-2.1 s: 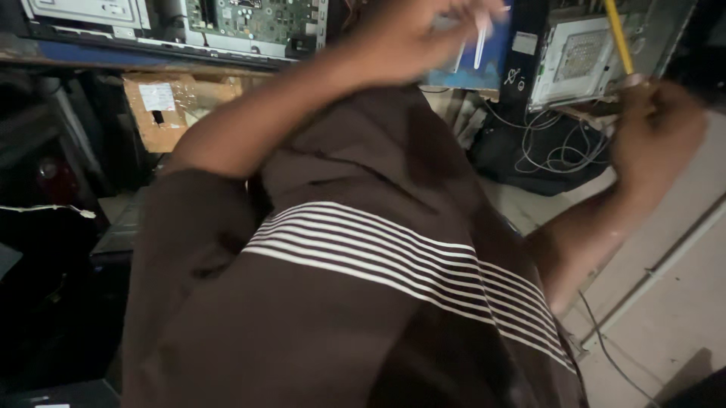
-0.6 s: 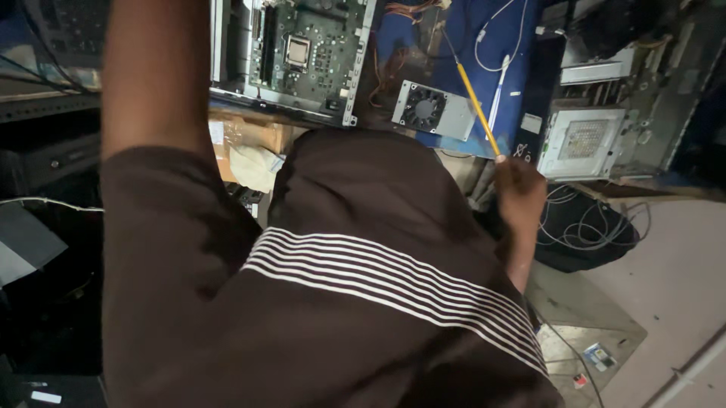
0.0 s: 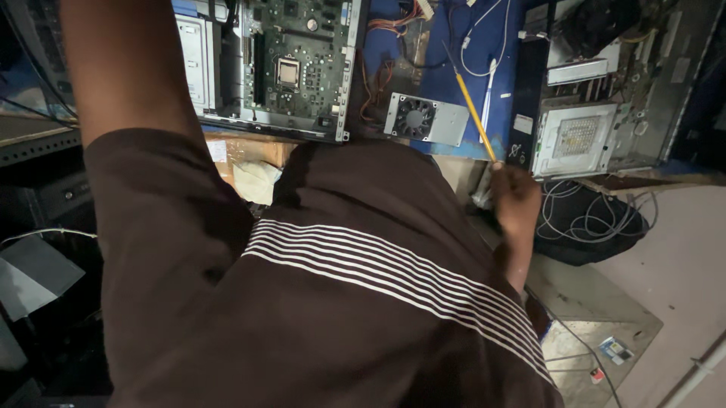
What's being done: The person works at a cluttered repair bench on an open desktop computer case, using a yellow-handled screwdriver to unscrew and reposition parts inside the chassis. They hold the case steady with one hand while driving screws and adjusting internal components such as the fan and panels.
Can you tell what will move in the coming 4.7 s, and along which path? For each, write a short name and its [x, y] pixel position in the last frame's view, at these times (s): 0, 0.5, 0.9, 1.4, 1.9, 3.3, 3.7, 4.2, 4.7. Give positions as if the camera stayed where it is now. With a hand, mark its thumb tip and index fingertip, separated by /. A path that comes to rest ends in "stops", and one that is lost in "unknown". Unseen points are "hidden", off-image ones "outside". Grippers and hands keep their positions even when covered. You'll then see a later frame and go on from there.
long yellow screwdriver: [476, 119] [466, 118] [471, 133] [453, 163] [452, 175] [485, 239] [519, 222] [558, 182] [553, 181]
right hand: [499, 166]/[492, 179] [487, 164]/[483, 172] [488, 179]/[481, 192] [475, 213]/[466, 213] [475, 226]/[467, 224] [529, 304]/[525, 297] [579, 269]/[585, 260] [606, 207]/[616, 205] [601, 211]/[613, 207]

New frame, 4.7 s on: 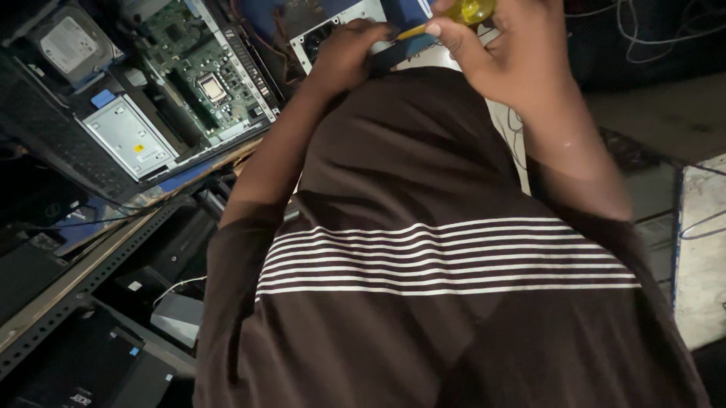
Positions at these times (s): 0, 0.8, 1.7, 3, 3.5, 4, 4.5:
long yellow screwdriver: [440, 23] [411, 51] [411, 49] [401, 53] [398, 53] [390, 58] [338, 18]
left hand: [368, 55]/[393, 33] [374, 54]/[388, 27] [397, 61]/[402, 40] [403, 68]/[407, 35] [403, 64]/[394, 38] [385, 67]/[391, 43] [306, 54]/[307, 50]
right hand: [442, 30]/[449, 14] [390, 69]/[411, 45] [387, 73]/[440, 43] [403, 107]/[429, 73] [400, 64]/[431, 39] [410, 73]/[419, 47] [543, 10]/[537, 25]

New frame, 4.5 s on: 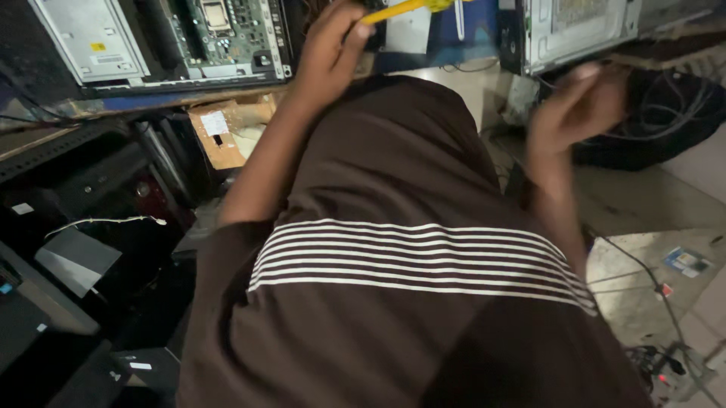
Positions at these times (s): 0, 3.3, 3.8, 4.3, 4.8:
long yellow screwdriver: [408, 7] [367, 64] [358, 67] [324, 82] [340, 99]
left hand: [363, 28]/[363, 25] outside outside outside [221, 28]/[229, 18]
right hand: [579, 76]/[567, 87] [397, 117]/[404, 123] [390, 120]/[395, 126] [390, 130]/[391, 140] [419, 143]/[430, 126]

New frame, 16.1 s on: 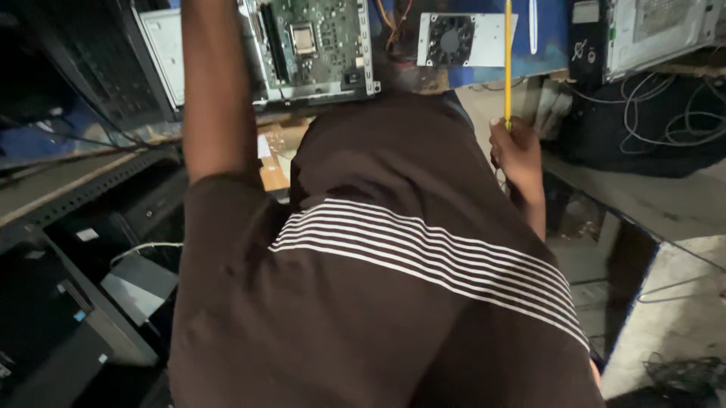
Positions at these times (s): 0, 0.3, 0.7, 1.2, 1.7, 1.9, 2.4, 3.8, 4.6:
long yellow screwdriver: [508, 70] [496, 66] [487, 71] [495, 73] [530, 50] [539, 50] [568, 35] [634, 63] [590, 36]
right hand: [495, 121]/[496, 139] [489, 119]/[492, 134] [483, 123]/[489, 137] [492, 131]/[496, 142] [545, 110]/[549, 118] [561, 104]/[562, 111] [579, 93]/[579, 98] outside [713, 25]/outside

